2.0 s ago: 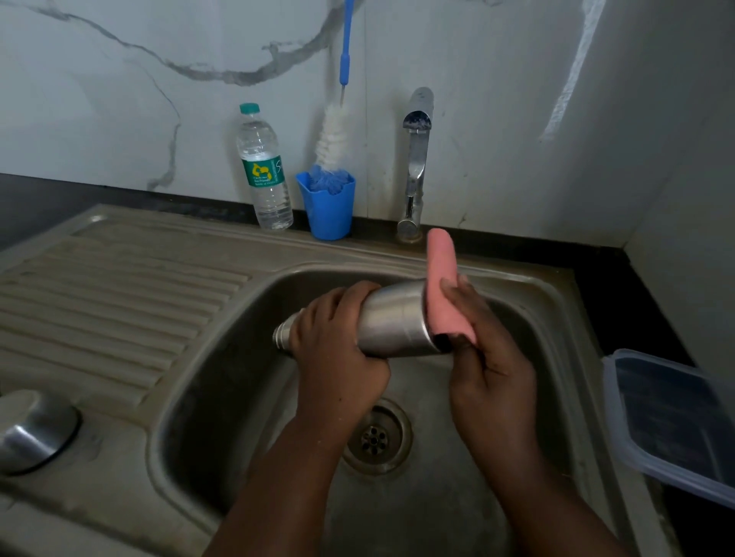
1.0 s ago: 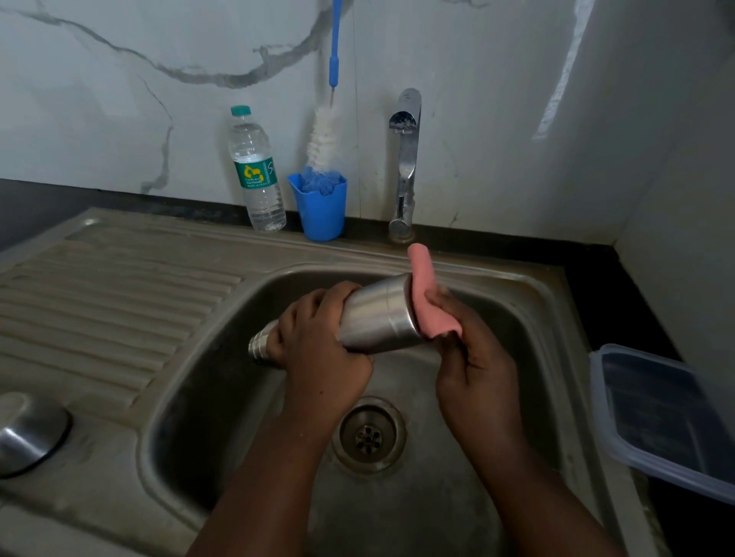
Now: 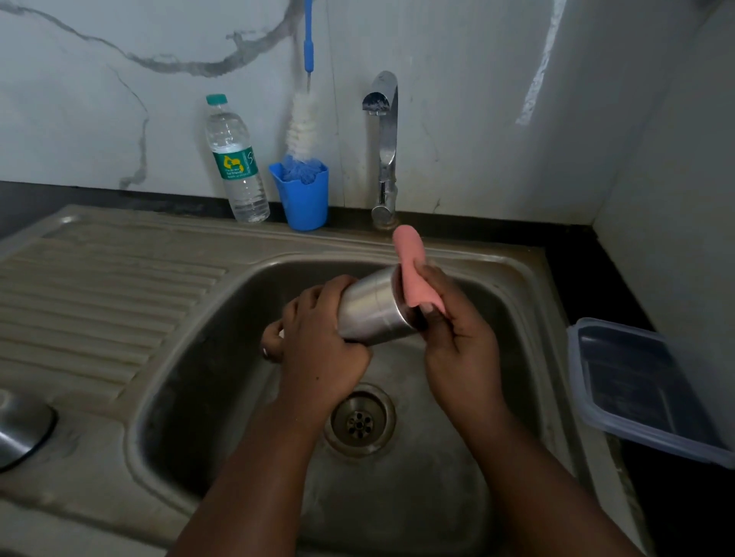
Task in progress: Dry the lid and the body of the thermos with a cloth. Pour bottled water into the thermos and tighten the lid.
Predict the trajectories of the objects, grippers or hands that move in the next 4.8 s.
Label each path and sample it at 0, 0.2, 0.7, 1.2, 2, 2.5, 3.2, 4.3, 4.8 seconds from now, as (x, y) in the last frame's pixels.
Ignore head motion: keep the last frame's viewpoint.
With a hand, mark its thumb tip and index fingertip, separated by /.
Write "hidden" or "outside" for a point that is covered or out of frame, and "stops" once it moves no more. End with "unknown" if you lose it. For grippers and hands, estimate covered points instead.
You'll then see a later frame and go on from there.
stainless steel thermos body: (342, 315) (321, 313) (323, 290) outside outside outside outside stops
pink cloth: (416, 272) (383, 278) (399, 281) outside outside outside outside (621, 337) hidden
left hand: (365, 341)/(349, 272) (347, 335)/(318, 271) (364, 327)/(318, 252) outside outside outside outside (472, 363)/(446, 257) (363, 316)/(355, 235)
right hand: (426, 307)/(421, 262) (404, 327)/(383, 272) (408, 262)/(389, 254) outside outside outside outside (619, 461)/(645, 403) unknown

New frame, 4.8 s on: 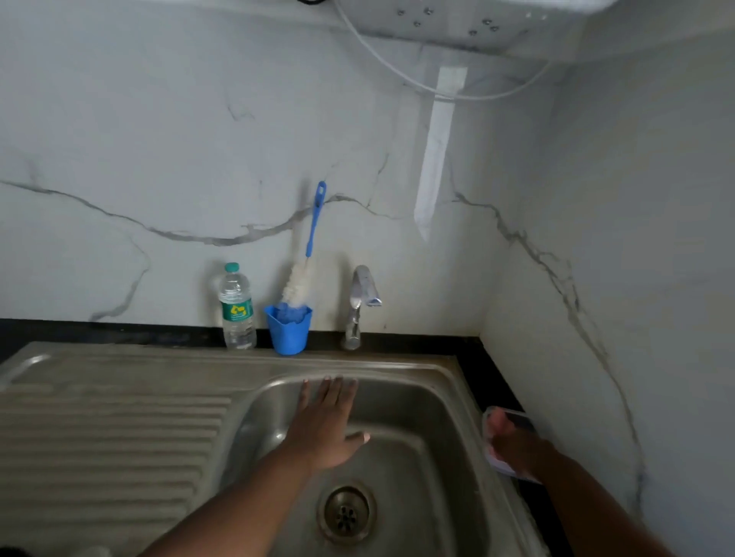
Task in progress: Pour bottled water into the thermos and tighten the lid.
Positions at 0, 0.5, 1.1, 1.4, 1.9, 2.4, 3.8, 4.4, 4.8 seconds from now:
clear plastic water bottle with green label: (237, 309) (237, 309) (237, 306) (240, 308) (241, 310) (244, 307) (128, 337) (186, 373) (196, 424)
small teal bottle cap: (232, 268) (232, 268) (231, 264) (232, 263) (232, 268) (236, 264) (148, 437) stops
left hand: (369, 427)/(354, 370) (230, 358)/(199, 319) (254, 291)/(230, 274) (250, 296)/(229, 277) (254, 301)/(230, 277) (257, 302)/(234, 277) (156, 320)/(114, 292) outside outside

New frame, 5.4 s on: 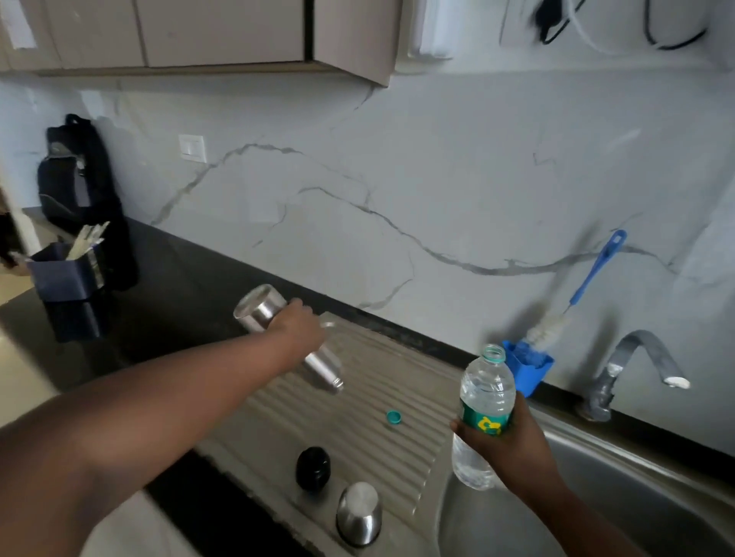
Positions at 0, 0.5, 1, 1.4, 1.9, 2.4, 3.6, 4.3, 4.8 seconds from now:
stainless steel thermos body: (289, 336) (526, 388) (608, 453) (629, 481) (596, 472) (590, 487) (566, 483) stops
clear plastic water bottle with green label: (485, 418) (663, 471) outside outside (727, 556) outside outside outside outside
left hand: (296, 345)/(314, 330) (534, 433)/(544, 375) (596, 501)/(604, 426) (610, 528)/(614, 454) (589, 509)/(569, 439) (583, 516)/(571, 450) (553, 509)/(553, 445) stops
right hand: (453, 433)/(479, 398) (626, 484)/(652, 436) outside outside outside/(691, 503) outside/(675, 532) outside/(672, 530) outside/(680, 515) outside/(681, 516)

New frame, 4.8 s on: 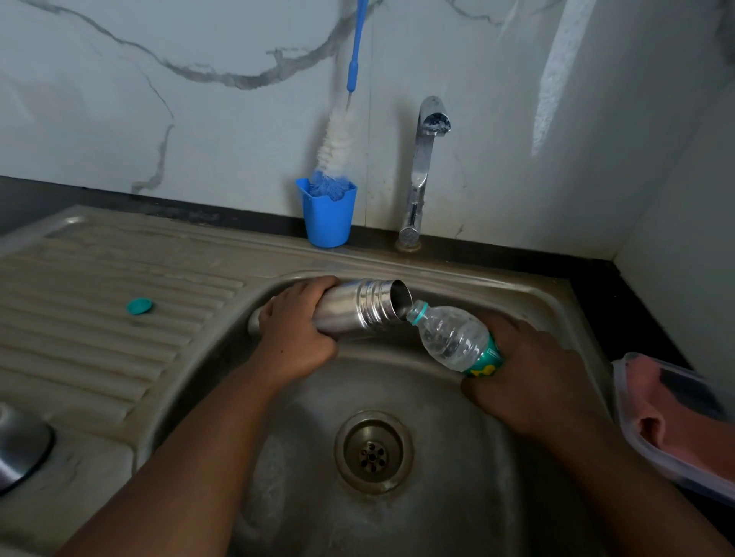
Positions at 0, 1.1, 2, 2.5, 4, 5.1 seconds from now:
stainless steel thermos body: (331, 310) (340, 315) (340, 319) (341, 321) (343, 329) (345, 332)
clear plastic water bottle with green label: (483, 356) (492, 348) (492, 347) (495, 344) (499, 343) (501, 342)
left hand: (338, 350)/(340, 284) (343, 356)/(347, 289) (343, 362)/(346, 296) (344, 364)/(349, 296) (344, 375)/(351, 304) (346, 379)/(356, 309)
right hand: (461, 381)/(467, 311) (471, 360)/(477, 289) (471, 357)/(476, 287) (474, 358)/(477, 287) (483, 369)/(482, 294) (487, 365)/(482, 290)

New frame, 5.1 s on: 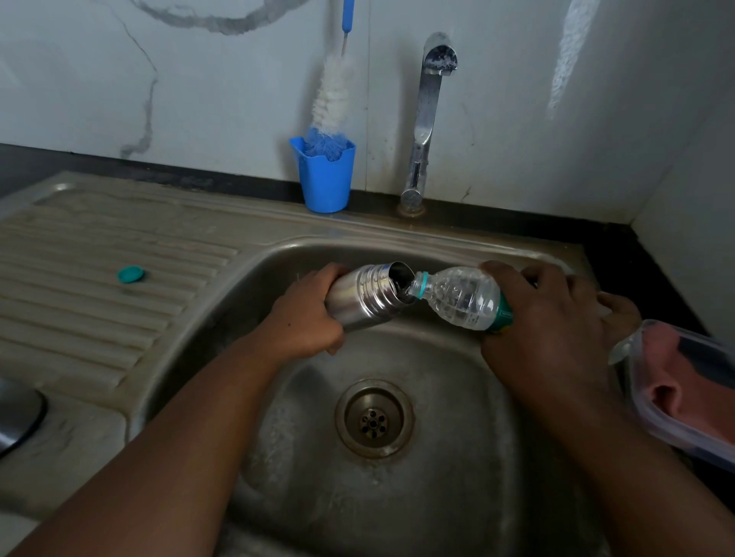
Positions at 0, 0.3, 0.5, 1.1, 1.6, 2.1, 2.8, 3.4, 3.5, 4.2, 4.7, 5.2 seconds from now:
stainless steel thermos body: (343, 300) (343, 300) (343, 300) (345, 303) (347, 304) (349, 305) (354, 308) (361, 306) (361, 305) (365, 305) stops
clear plastic water bottle with green label: (508, 309) (509, 305) (512, 302) (516, 296) (518, 295) (523, 292) (538, 282) (545, 273) (544, 265) (543, 235) (543, 222) (532, 198)
left hand: (345, 348)/(355, 277) (344, 350)/(354, 275) (344, 349)/(354, 274) (349, 351)/(358, 276) (350, 353)/(359, 278) (357, 354)/(362, 278) (375, 353)/(373, 275) (373, 350)/(374, 272) (373, 350)/(373, 269) (376, 349)/(376, 270) stops
right hand: (491, 334)/(488, 254) (493, 333)/(493, 254) (496, 331)/(497, 254) (496, 331)/(504, 252) (492, 330)/(503, 252) (499, 327)/(506, 248) (513, 316)/(519, 235) (518, 305)/(523, 224) (525, 299)/(522, 217) (530, 278)/(513, 194) (537, 272)/(509, 182) (544, 242)/(497, 162)

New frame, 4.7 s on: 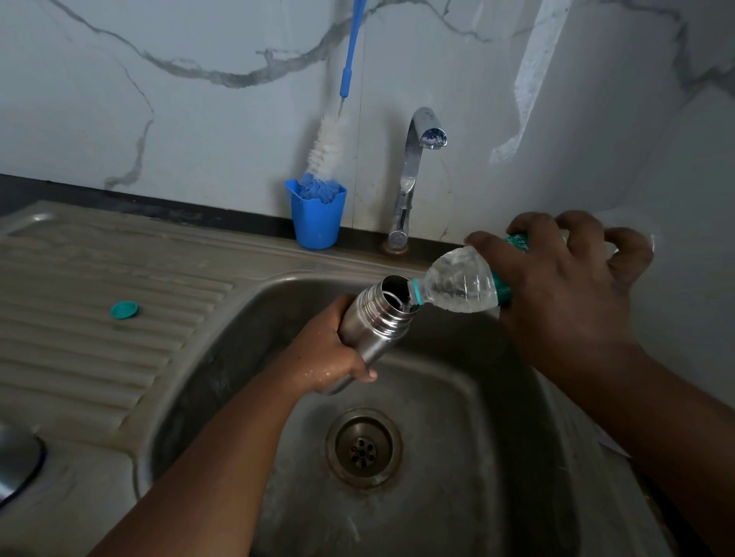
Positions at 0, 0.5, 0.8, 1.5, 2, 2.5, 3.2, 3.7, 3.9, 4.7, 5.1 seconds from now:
stainless steel thermos body: (362, 336) (362, 334) (362, 334) (355, 332) (357, 330) (342, 311) (339, 309) (341, 290) (331, 284) outside outside
clear plastic water bottle with green label: (517, 269) (508, 250) (505, 234) (478, 216) (449, 179) (436, 169) (413, 176) (459, 174) (457, 190) (11, 102) outside
left hand: (375, 377)/(370, 304) (373, 376)/(368, 303) (375, 376)/(370, 304) (373, 370)/(361, 309) (376, 367)/(361, 306) (371, 345)/(342, 290) (372, 339)/(341, 288) (378, 319)/(342, 260) (373, 310)/(330, 258) outside outside
right hand: (513, 310)/(489, 236) (519, 285)/(480, 220) (513, 275)/(474, 212) (485, 231)/(453, 201) (451, 202)/(422, 179) (433, 165)/(419, 164) (417, 181)/(396, 164) (485, 210)/(440, 146) (438, 223)/(427, 136) outside/(24, 93) outside

